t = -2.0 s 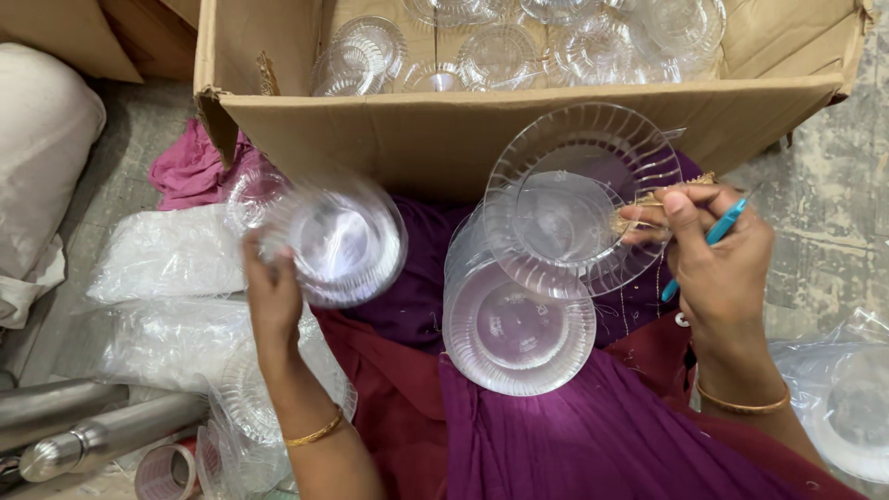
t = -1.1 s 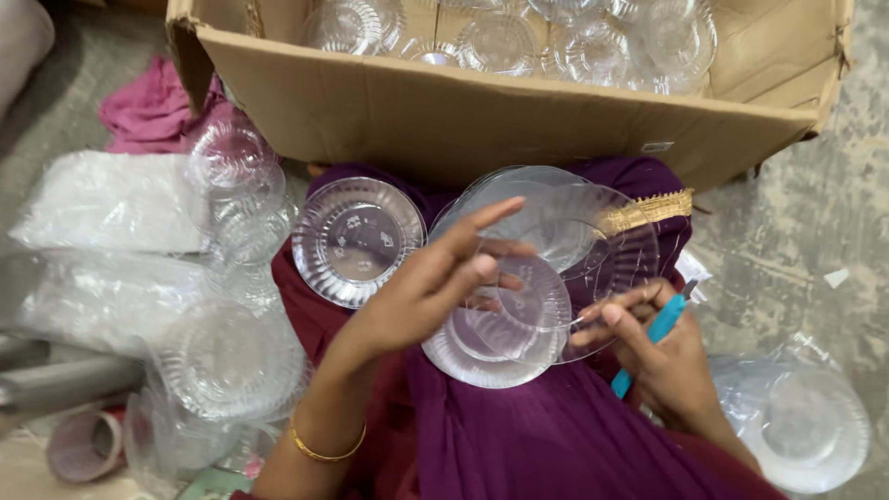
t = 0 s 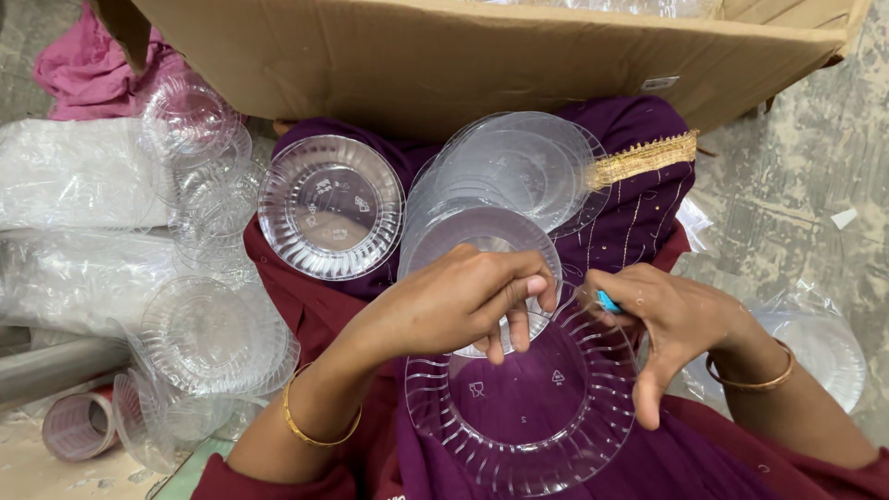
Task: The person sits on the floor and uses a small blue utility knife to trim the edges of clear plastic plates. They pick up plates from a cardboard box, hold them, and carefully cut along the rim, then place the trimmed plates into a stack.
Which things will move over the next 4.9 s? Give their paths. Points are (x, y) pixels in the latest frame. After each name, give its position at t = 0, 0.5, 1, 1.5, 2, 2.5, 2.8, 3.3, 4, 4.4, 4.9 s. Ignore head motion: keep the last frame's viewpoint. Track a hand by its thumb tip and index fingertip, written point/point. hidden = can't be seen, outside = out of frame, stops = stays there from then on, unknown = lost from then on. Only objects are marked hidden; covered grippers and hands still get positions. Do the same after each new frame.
blue utility knife: (607, 301) (605, 332) (596, 401) (645, 295) (669, 282) (644, 271) (651, 269) (650, 270) (614, 265) (624, 267) (654, 277)
clear plastic plate: (522, 386) (504, 398) (481, 402) (473, 318) (541, 260) (506, 274) (505, 266) (502, 262) (464, 263) (469, 266) hidden
clear plastic plate: (332, 207) (332, 207) (332, 207) (332, 207) (332, 207) (333, 202) (252, 153) (287, 146) (479, 230) (483, 231) (510, 253)
left hand: (539, 280)/(543, 306) (514, 295)/(523, 315) (464, 290)/(480, 310) (410, 240)/(437, 244) (247, 170)/(244, 162) (235, 198)/(234, 187) (171, 173)/(158, 163) (187, 162)/(167, 158) (363, 219)/(366, 201) (369, 227)/(375, 203) (271, 178)/(279, 164)
right hand: (661, 428)/(587, 275) (643, 427)/(616, 341) (595, 430)/(582, 390) (602, 290)/(589, 269) (609, 261)/(603, 253) (593, 254)/(591, 249) (601, 248)/(597, 247) (597, 248)/(598, 237) (560, 248)/(543, 236) (570, 247)/(553, 238) (592, 248)/(582, 230)

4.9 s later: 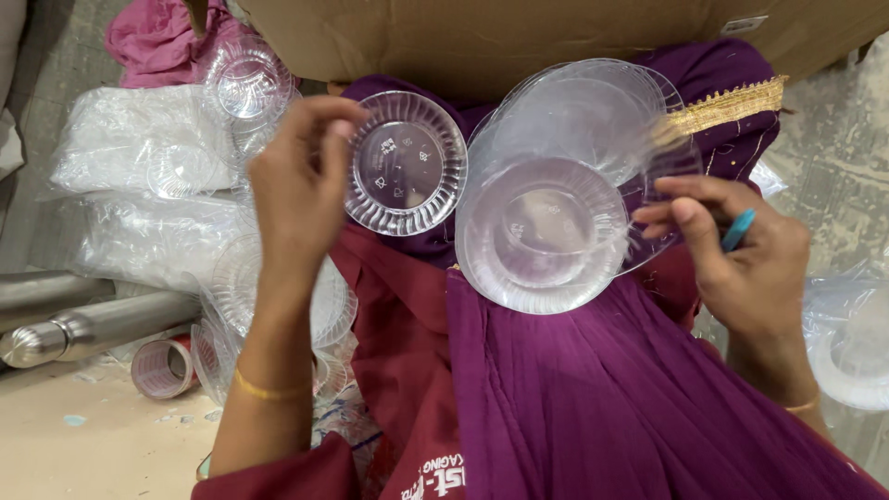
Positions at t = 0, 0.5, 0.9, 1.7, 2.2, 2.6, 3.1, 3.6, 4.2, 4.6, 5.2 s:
blue utility knife: (736, 231) (704, 228) (730, 222) (731, 230) (734, 227) (736, 224) (742, 223) (747, 224) (774, 201) (749, 203) (756, 209)
clear plastic plate: (576, 208) (545, 238) (545, 238) hidden hidden hidden hidden hidden hidden hidden hidden
clear plastic plate: (399, 162) (390, 165) (369, 92) (572, 192) (544, 238) (544, 238) hidden hidden hidden hidden hidden
clear plastic plate: hidden hidden (394, 169) (394, 169) (384, 163) (357, 99) (521, 241) (546, 241) stops
clear plastic plate: hidden hidden hidden hidden hidden (385, 166) (385, 166) (394, 149) (640, 129) (596, 134) (623, 159)
left hand: (343, 132)/(349, 118) (314, 156)/(310, 144) (277, 117)/(272, 100) (348, 127)/(356, 111) (308, 154)/(303, 140) (266, 119)/(257, 97) (409, 177)/(415, 151) (328, 154)/(329, 142) (538, 135)/(539, 70) (550, 175)/(553, 110) (564, 187)/(581, 125)
right hand: (667, 201)/(655, 183) (654, 220)/(656, 193) (673, 203)/(678, 183) (666, 209)/(663, 182) (686, 218)/(694, 185) (681, 211)/(691, 183) (684, 209)/(693, 181) (691, 208)/(699, 176) (714, 171)/(702, 157) (741, 210)/(718, 169) (683, 305)/(734, 223)

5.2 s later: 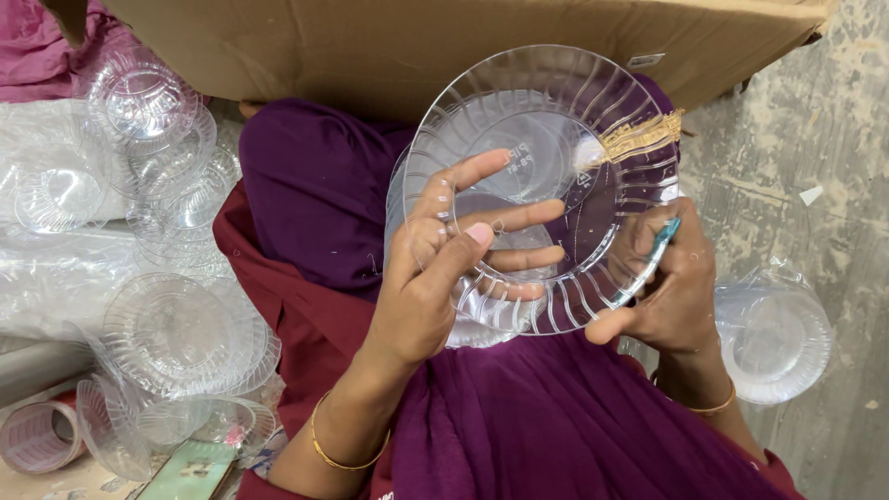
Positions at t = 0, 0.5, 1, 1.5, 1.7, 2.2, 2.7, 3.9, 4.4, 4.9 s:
blue utility knife: (663, 239) (643, 249) (643, 245) (625, 250) (604, 247) (680, 230) (632, 254) outside outside outside
clear plastic plate: (542, 190) (527, 174) (532, 159) (529, 143) (516, 131) (549, 140) (472, 271) hidden hidden hidden
left hand: (482, 225)/(498, 158) (477, 218)/(484, 146) (484, 215)/(482, 142) (487, 211)/(473, 137) (486, 205)/(458, 132) (513, 220)/(493, 139) (264, 133)/(292, 87) (397, 135)/(419, 146) unknown
right hand: (603, 336)/(646, 249) (594, 312)/(627, 254) (578, 310)/(618, 256) (592, 282)/(593, 249) (591, 264)/(581, 239) (642, 209)/(649, 183) (584, 246)/(591, 218) outside outside unknown

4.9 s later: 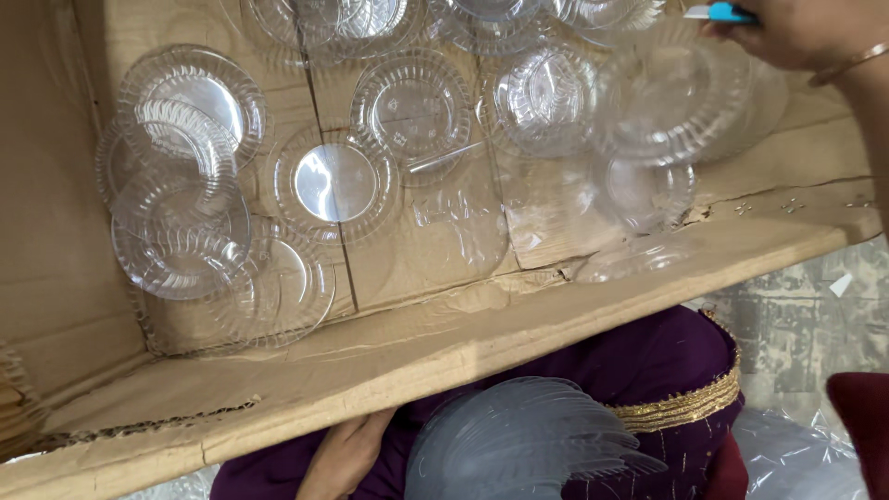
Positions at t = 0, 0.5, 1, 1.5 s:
blue utility knife: (718, 25) (801, 9) (596, 88) (723, 142)
clear plastic plate: (677, 75) (716, 86) (480, 211) (441, 214)
clear plastic plate: hidden (660, 116) (648, 114) (637, 113)
left hand: (391, 402)/(396, 382) (394, 406)/(397, 385) (411, 265)/(325, 163) (374, 250)/(331, 173)

